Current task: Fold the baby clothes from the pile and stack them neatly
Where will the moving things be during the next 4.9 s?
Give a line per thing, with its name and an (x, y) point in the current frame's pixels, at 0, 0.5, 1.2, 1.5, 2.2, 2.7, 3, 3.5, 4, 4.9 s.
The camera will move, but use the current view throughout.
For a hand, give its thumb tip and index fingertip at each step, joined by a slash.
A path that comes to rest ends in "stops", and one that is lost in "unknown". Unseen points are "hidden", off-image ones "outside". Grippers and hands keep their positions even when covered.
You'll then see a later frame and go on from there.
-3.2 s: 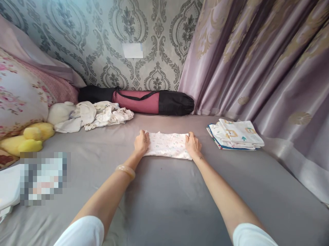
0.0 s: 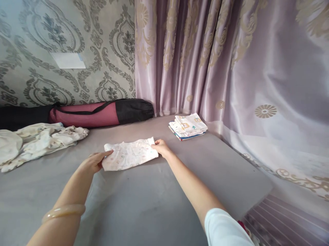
folded pale floral baby garment: (131, 154) (168, 143) (191, 118) (189, 121) stops
left hand: (116, 154)/(116, 153) (150, 137)/(152, 136) (179, 119)/(179, 116) (177, 121)/(178, 119) (135, 160)/(130, 152) (136, 158)/(131, 152) (136, 158)/(131, 151) (136, 158)/(131, 152) (136, 157)/(132, 151) (117, 150)/(119, 148)
right hand: (152, 146)/(153, 144) (188, 135)/(184, 134) (200, 113)/(205, 111) (200, 119)/(203, 114) (198, 122)/(201, 116) (190, 117)/(193, 116) (182, 116)/(188, 115) (180, 118)/(187, 117) (181, 117)/(187, 116) (136, 152)/(137, 147)

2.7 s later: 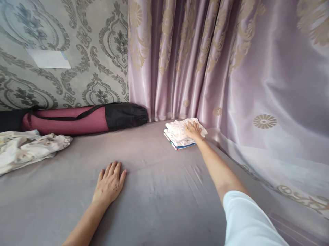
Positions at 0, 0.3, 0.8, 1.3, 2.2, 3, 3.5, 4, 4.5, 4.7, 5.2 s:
white baby shirt with hippo print: (49, 144) (49, 144) (49, 144) (49, 144) (49, 144) (51, 143) (68, 156) (86, 160) (85, 164) (88, 160) (115, 171)
crumpled white garment with blue trim: (18, 151) (18, 151) (18, 151) (18, 151) (18, 151) (18, 151) hidden hidden outside outside outside
left hand: (124, 173)/(119, 163) (124, 172)/(120, 163) (125, 172)/(120, 164) (124, 171)/(121, 163) (102, 163)/(105, 160) (48, 158)/(51, 153) (77, 171)/(81, 166) (83, 182)/(93, 171) (43, 180)/(48, 173) (6, 180)/(13, 173) outside
right hand: (186, 124)/(189, 122) (178, 123)/(184, 122) (175, 125)/(183, 123) (176, 124)/(183, 123) (125, 165)/(127, 157) (124, 165)/(127, 156) (124, 165)/(127, 156) (110, 182)/(100, 175) (97, 175)/(95, 173) (109, 161)/(114, 165) (156, 164)/(150, 161)

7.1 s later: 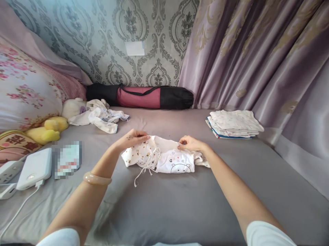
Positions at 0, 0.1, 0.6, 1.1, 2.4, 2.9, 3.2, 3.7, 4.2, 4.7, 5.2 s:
white baby shirt with hippo print: (164, 156) (166, 155) (170, 130) (173, 100) (172, 111) (171, 100) (170, 107) (170, 119) (169, 132) (168, 142) (168, 138)
left hand: (150, 138)/(147, 143) (148, 139)/(147, 140) (148, 109)/(145, 110) (144, 77)/(143, 78) (149, 90)/(148, 91) (144, 82)/(145, 87) (146, 87)/(145, 88) (146, 91)/(144, 93) (142, 97)/(141, 99) (154, 121)/(151, 124) (151, 119)/(151, 119)
right hand: (179, 148)/(179, 146) (180, 145)/(182, 144) (192, 112)/(194, 115) (203, 77)/(198, 77) (199, 90)/(197, 91) (200, 88)/(197, 90) (195, 93)/(195, 94) (200, 97)/(200, 98) (202, 104)/(199, 105) (184, 123)/(182, 124) (183, 122)/(182, 122)

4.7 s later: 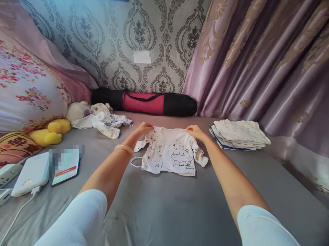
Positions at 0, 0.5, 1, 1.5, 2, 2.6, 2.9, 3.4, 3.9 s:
white baby shirt with hippo print: (170, 150) (170, 145) (169, 146) (169, 146) (168, 147) (165, 147) stops
left hand: (156, 128)/(154, 131) (153, 126)/(153, 125) (175, 156)/(174, 154) (174, 157)/(174, 151) (161, 142)/(162, 144) (134, 137)/(135, 136) (136, 137)/(135, 131) (141, 143)/(140, 145) (140, 163)/(140, 161)
right hand: (186, 131)/(184, 131) (185, 130)/(185, 129) (175, 134)/(173, 136) (177, 136)/(175, 136) (169, 131)/(168, 133) (163, 132)/(163, 131) (163, 132)/(163, 132) (161, 143)/(161, 145) (159, 157)/(162, 162)

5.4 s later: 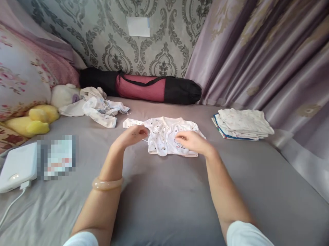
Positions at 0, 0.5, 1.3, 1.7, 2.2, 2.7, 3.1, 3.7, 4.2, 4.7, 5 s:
white baby shirt with hippo print: (171, 136) (173, 136) (166, 130) (172, 136) stops
left hand: (146, 137)/(147, 138) (186, 154)/(185, 156) (164, 131)/(163, 133) (187, 155)/(189, 153) (156, 132)/(157, 133) (155, 146)/(147, 148) (145, 148)/(145, 148) (154, 145)/(145, 150) (145, 132)/(147, 131) (142, 132)/(151, 128) (143, 132)/(150, 128)
right hand: (179, 140)/(176, 142) (198, 138)/(203, 140) (186, 107)/(186, 108) (212, 130)/(213, 132) (197, 129)/(195, 130) (164, 142)/(166, 140) (164, 142)/(166, 140) (162, 147)/(163, 143) (164, 152)/(162, 153) (163, 154)/(159, 158) (162, 159)/(163, 160)

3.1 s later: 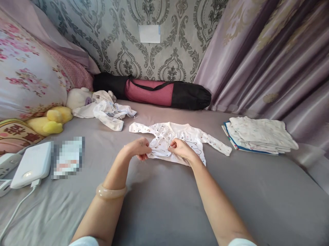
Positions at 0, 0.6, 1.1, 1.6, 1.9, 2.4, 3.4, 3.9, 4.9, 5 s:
left hand: (149, 155)/(149, 155) (158, 153)/(149, 156) (150, 137)/(152, 137) (147, 138)/(156, 133) (148, 137)/(156, 133) (164, 145)/(168, 140) (163, 146)/(167, 143) (162, 147)/(166, 138) (170, 162)/(173, 161) (171, 161)/(173, 160)
right hand: (169, 149)/(171, 147) (167, 155)/(167, 151) (168, 161)/(167, 162) (167, 163)/(163, 166) (165, 169)/(167, 170) (179, 141)/(175, 138) (182, 162)/(180, 159) (189, 164)/(187, 166) (177, 145)/(175, 149) (177, 144)/(175, 148)

